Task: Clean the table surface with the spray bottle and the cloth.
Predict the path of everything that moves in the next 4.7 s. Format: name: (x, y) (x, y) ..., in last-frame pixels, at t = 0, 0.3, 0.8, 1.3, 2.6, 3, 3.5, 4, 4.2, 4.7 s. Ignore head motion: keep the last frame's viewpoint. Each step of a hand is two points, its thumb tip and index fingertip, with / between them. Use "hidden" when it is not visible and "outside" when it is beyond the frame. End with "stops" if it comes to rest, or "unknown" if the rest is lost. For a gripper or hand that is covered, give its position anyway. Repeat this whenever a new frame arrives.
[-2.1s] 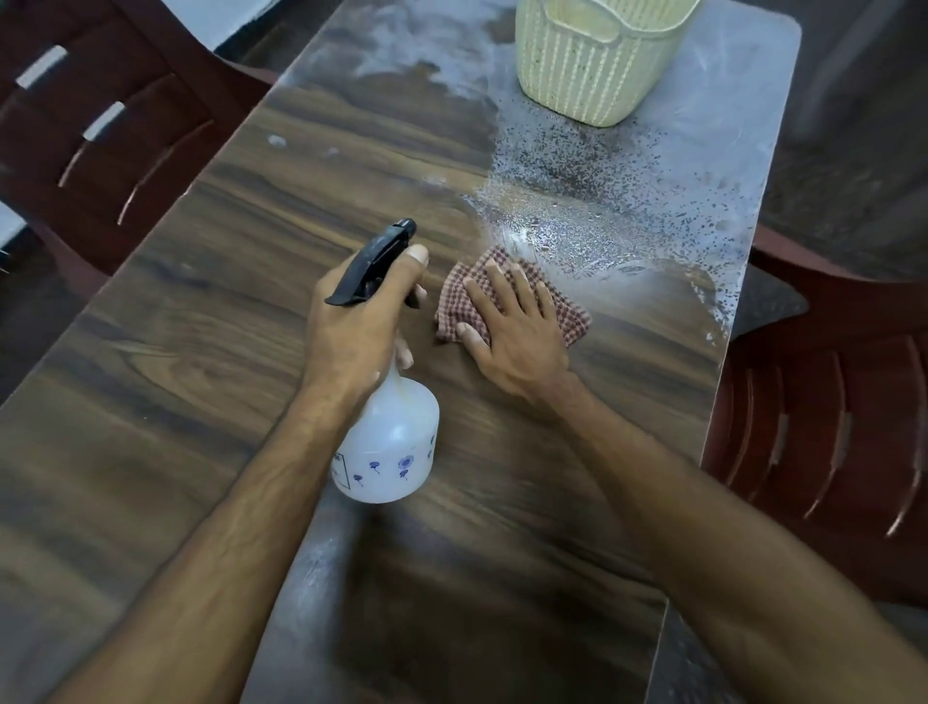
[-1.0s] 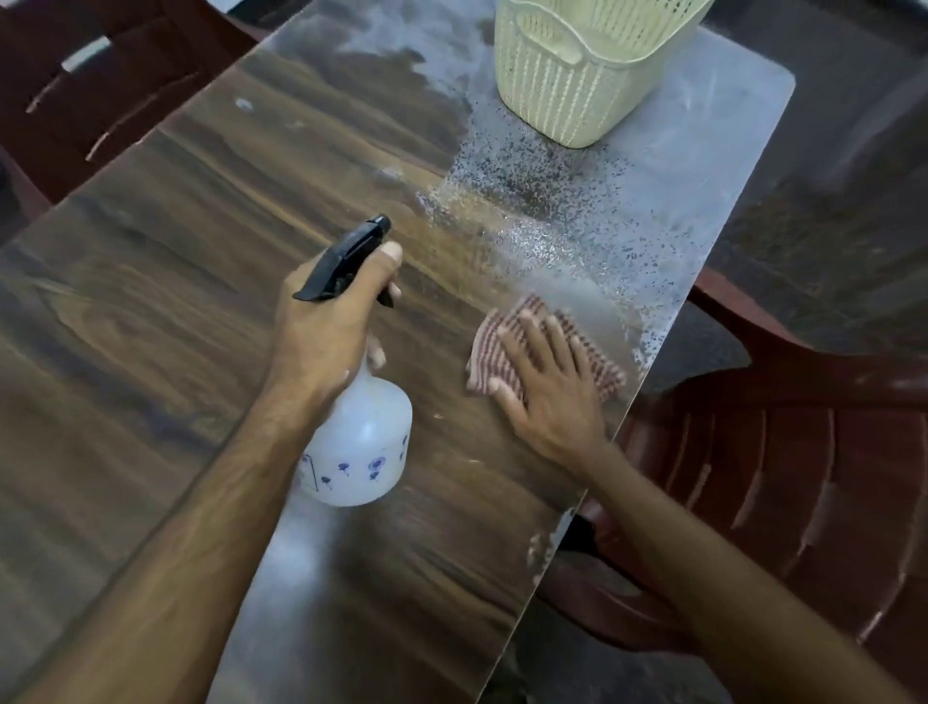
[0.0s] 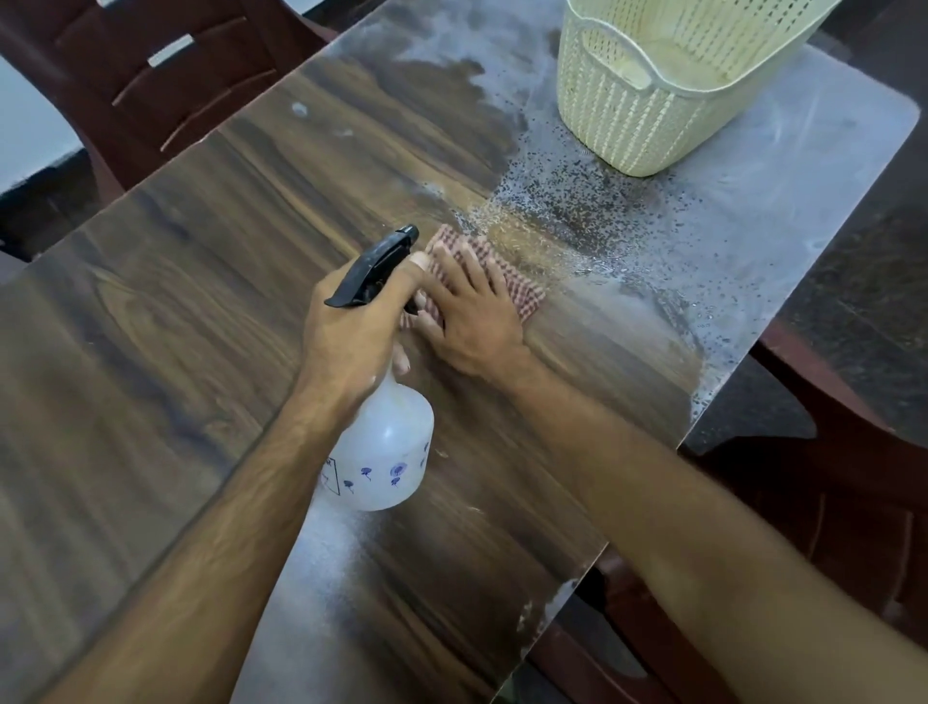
white spray bottle with black trigger: (380, 406) (367, 390) (393, 382) (417, 374) (517, 376) (522, 390) (484, 507) outside outside outside
red checkered cloth: (471, 280) (542, 254) (463, 200) (658, 265) (742, 264) (745, 264) (767, 274) (829, 570) outside outside
left hand: (425, 251)/(420, 291) (401, 239)/(406, 271) unknown
right hand: (416, 311)/(424, 268) (500, 264)/(520, 226) (424, 218)/(435, 181) (614, 260)/(644, 228) (695, 259)/(729, 229) (703, 254)/(721, 226) (778, 271)/(763, 257) (888, 559)/(841, 505) outside outside

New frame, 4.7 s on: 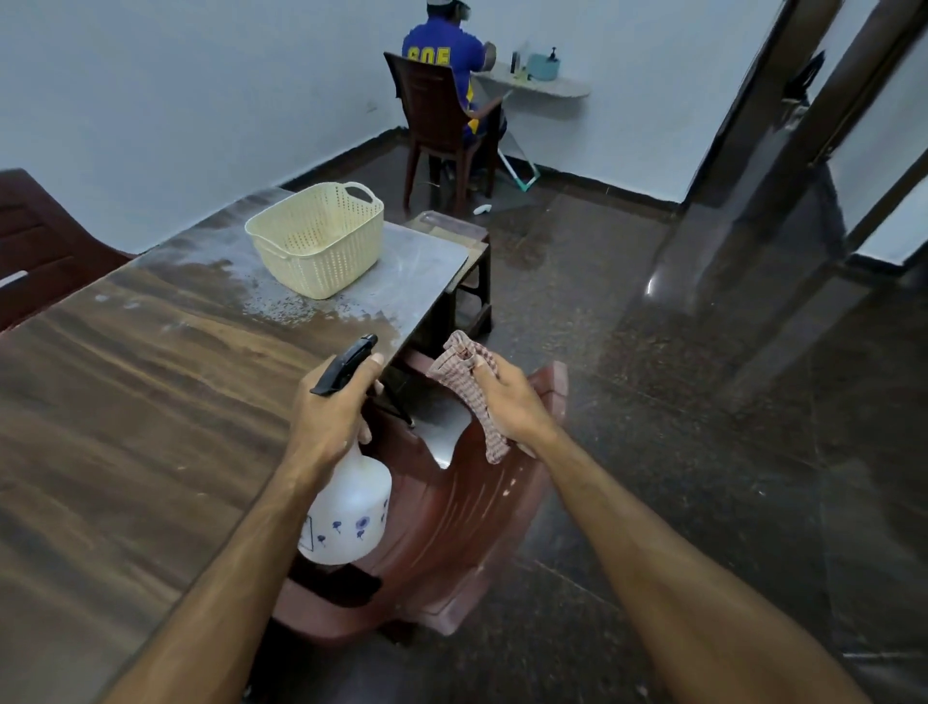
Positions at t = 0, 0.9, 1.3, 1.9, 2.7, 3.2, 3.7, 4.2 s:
white spray bottle with black trigger: (347, 469) (495, 310) (491, 282) (501, 261) (363, 182) (307, 193) (310, 232) (308, 239)
red checkered cloth: (467, 380) (535, 276) (513, 250) (506, 235) (371, 159) (311, 198) (334, 240) (348, 223)
cream plastic basket: (316, 240) (316, 240) (316, 240) (316, 240) (316, 240) (316, 240) (316, 240) (323, 219)
left hand: (378, 356)/(378, 383) (498, 235)/(496, 255) (478, 217)/(474, 240) (463, 209)/(462, 229) (315, 123)/(317, 154) (287, 169)/(278, 185) (305, 223)/(273, 234) (274, 241)/(260, 235)
right hand: (473, 362)/(460, 357) (540, 260)/(525, 269) (515, 238)/(503, 246) (499, 225)/(486, 234) (355, 149)/(352, 165) (303, 197)/(299, 210) (334, 249)/(330, 255) (333, 189)/(325, 189)

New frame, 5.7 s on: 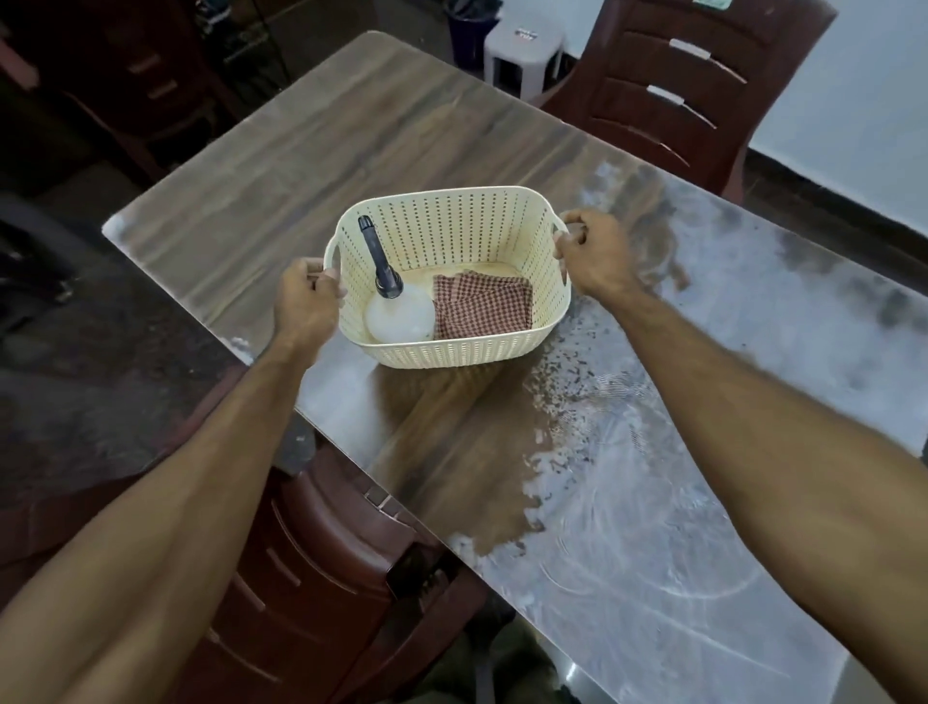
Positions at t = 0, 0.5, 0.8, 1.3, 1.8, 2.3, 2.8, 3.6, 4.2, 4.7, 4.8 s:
white spray bottle with black trigger: (394, 298) (389, 293) (392, 293) (397, 291) (370, 255) (497, 495) (521, 639) (607, 680) (648, 689) (638, 691) (632, 695)
red checkered cloth: (481, 306) (472, 300) (452, 299) (454, 301) (474, 195) (656, 265) (793, 409) (913, 446) outside (927, 484) (919, 491)
left hand: (326, 268)/(334, 268) (351, 278)/(339, 248) (399, 290)/(377, 272) (392, 280)/(383, 275) (365, 199)/(332, 171) (529, 401)/(528, 392) (579, 516)/(559, 544) (700, 587)/(657, 578) (757, 616)/(723, 612) (738, 609)/(687, 596) (731, 605)/(677, 594)
right hand: (561, 229)/(559, 221) (489, 247)/(488, 237) (466, 324)/(473, 309) (472, 322)/(471, 303) (482, 195)/(499, 201) (673, 251)/(685, 266) (808, 384)/(812, 396) outside/(911, 415) outside outside (927, 473)/outside

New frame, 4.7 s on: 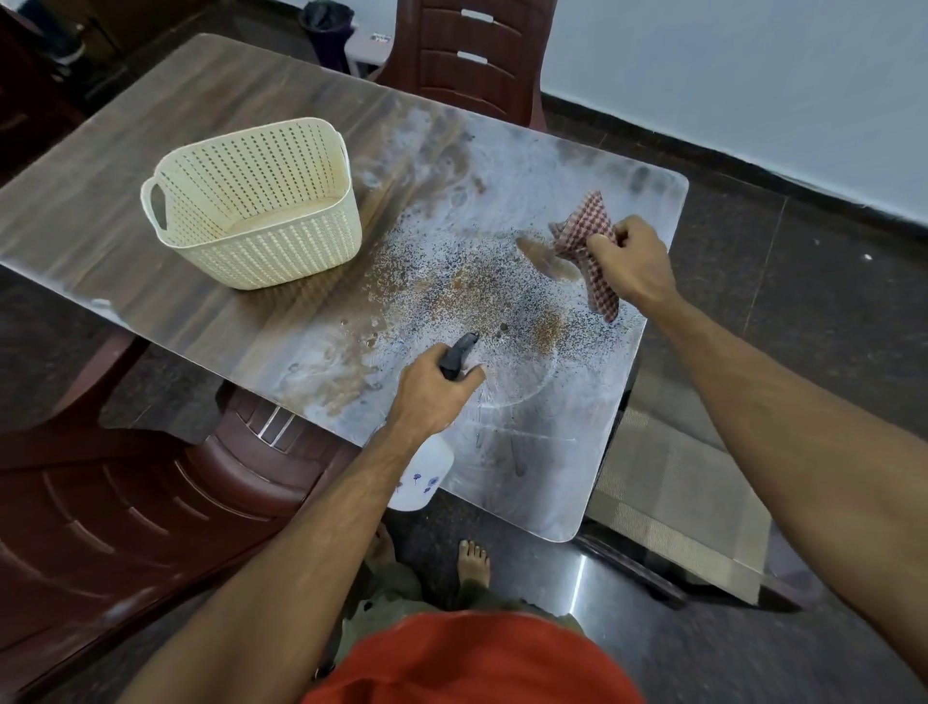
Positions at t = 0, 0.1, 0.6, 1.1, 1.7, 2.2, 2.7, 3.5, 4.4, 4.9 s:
white spray bottle with black trigger: (425, 443) (419, 445) (405, 463) (379, 473) (390, 417) (382, 375) (351, 352) (314, 337) (296, 433) (292, 475)
red checkered cloth: (586, 247) (586, 255) (561, 289) (558, 264) (543, 341) (529, 325) (462, 281) (427, 283) (399, 315) (397, 330)
left hand: (485, 367)/(458, 374) (478, 363)/(450, 374) (447, 375)/(426, 390) (408, 381)/(393, 390) (418, 335)/(411, 336) (409, 299)/(404, 298) (372, 277)/(366, 280) (329, 266)/(327, 273) (299, 341)/(298, 349) (289, 385)/(284, 395)
right hand: (593, 237)/(608, 243) (591, 243)/(601, 252) (583, 246)/(559, 265) (560, 256)/(564, 232) (517, 355)/(521, 323) (499, 342)/(509, 306) (428, 295)/(442, 263) (404, 305)/(403, 273) (370, 339)/(375, 302) (366, 355)/(369, 317)

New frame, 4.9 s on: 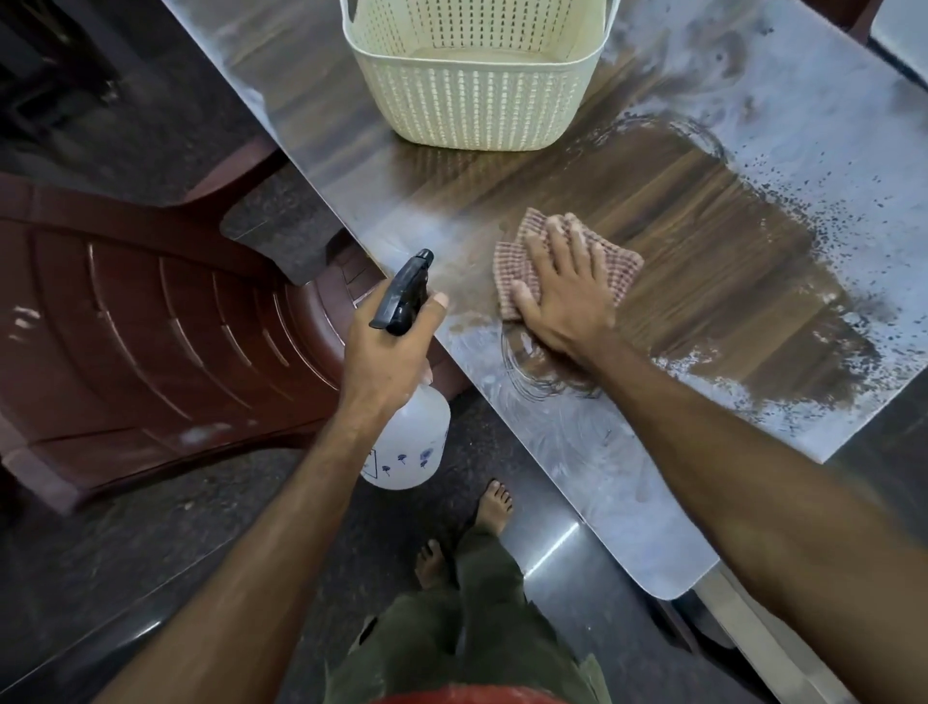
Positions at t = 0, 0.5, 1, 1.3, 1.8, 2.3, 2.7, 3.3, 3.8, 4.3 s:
white spray bottle with black trigger: (406, 401) (379, 430) (394, 491) (423, 530) (484, 551) (491, 563) (492, 544) (495, 515) (499, 497) (513, 508)
red checkered cloth: (566, 264) (555, 338) (585, 413) (585, 417) (773, 357) (782, 356) (774, 395) (746, 420) (665, 494) (673, 527)
left hand: (440, 291)/(430, 301) (414, 321)/(401, 329) (453, 385)/(444, 391) (509, 439)/(494, 438) (581, 483)/(567, 475) (607, 520)/(590, 503) (602, 477)/(579, 457) (587, 426)/(579, 438) (596, 408)/(585, 415) (621, 426)/(599, 422)
right hand: (518, 280)/(537, 234) (516, 359)/(524, 310) (549, 436)/(556, 383) (541, 435)/(556, 382) (727, 352)/(751, 316) (736, 356)/(762, 316) (726, 392)/(757, 352) (698, 412)/(732, 372) (621, 506)/(640, 451) (628, 537)/(652, 485)

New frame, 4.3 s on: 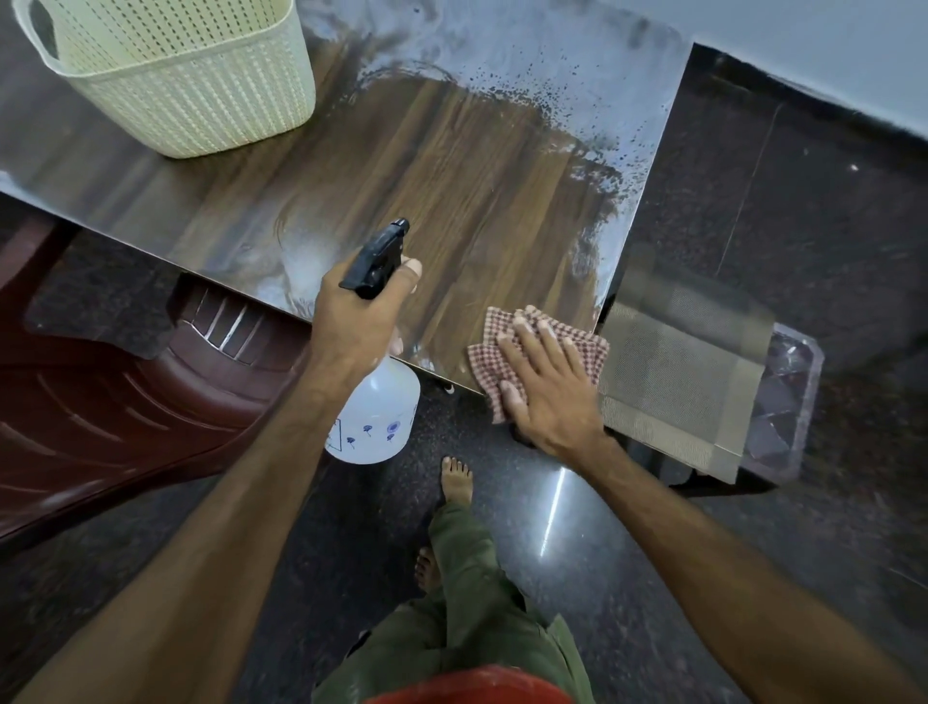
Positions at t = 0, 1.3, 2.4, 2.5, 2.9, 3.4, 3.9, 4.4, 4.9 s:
white spray bottle with black trigger: (371, 375) (494, 191) (462, 130) (459, 125) (456, 110) (437, 107) (408, 97) (367, 91) (355, 80)
red checkered cloth: (535, 357) (589, 226) (601, 162) (626, 125) (528, 146) (537, 97) (607, 50) (572, 50) (436, 79)
left hand: (412, 260)/(405, 275) (565, 108)/(546, 129) (510, 34)/(491, 51) (505, 34)/(487, 55) (495, 20)/(485, 31) (475, 19)/(461, 53) (434, 18)/(433, 40) (393, 12)/(392, 41) outside/(373, 25)
right hand: (506, 382)/(509, 337) (558, 239)/(573, 207) (570, 175)/(577, 145) (596, 132)/(610, 110) (502, 162)/(503, 134) (504, 111)/(512, 81) (568, 47)/(591, 33) (540, 59)/(556, 44) (409, 95)/(409, 72)

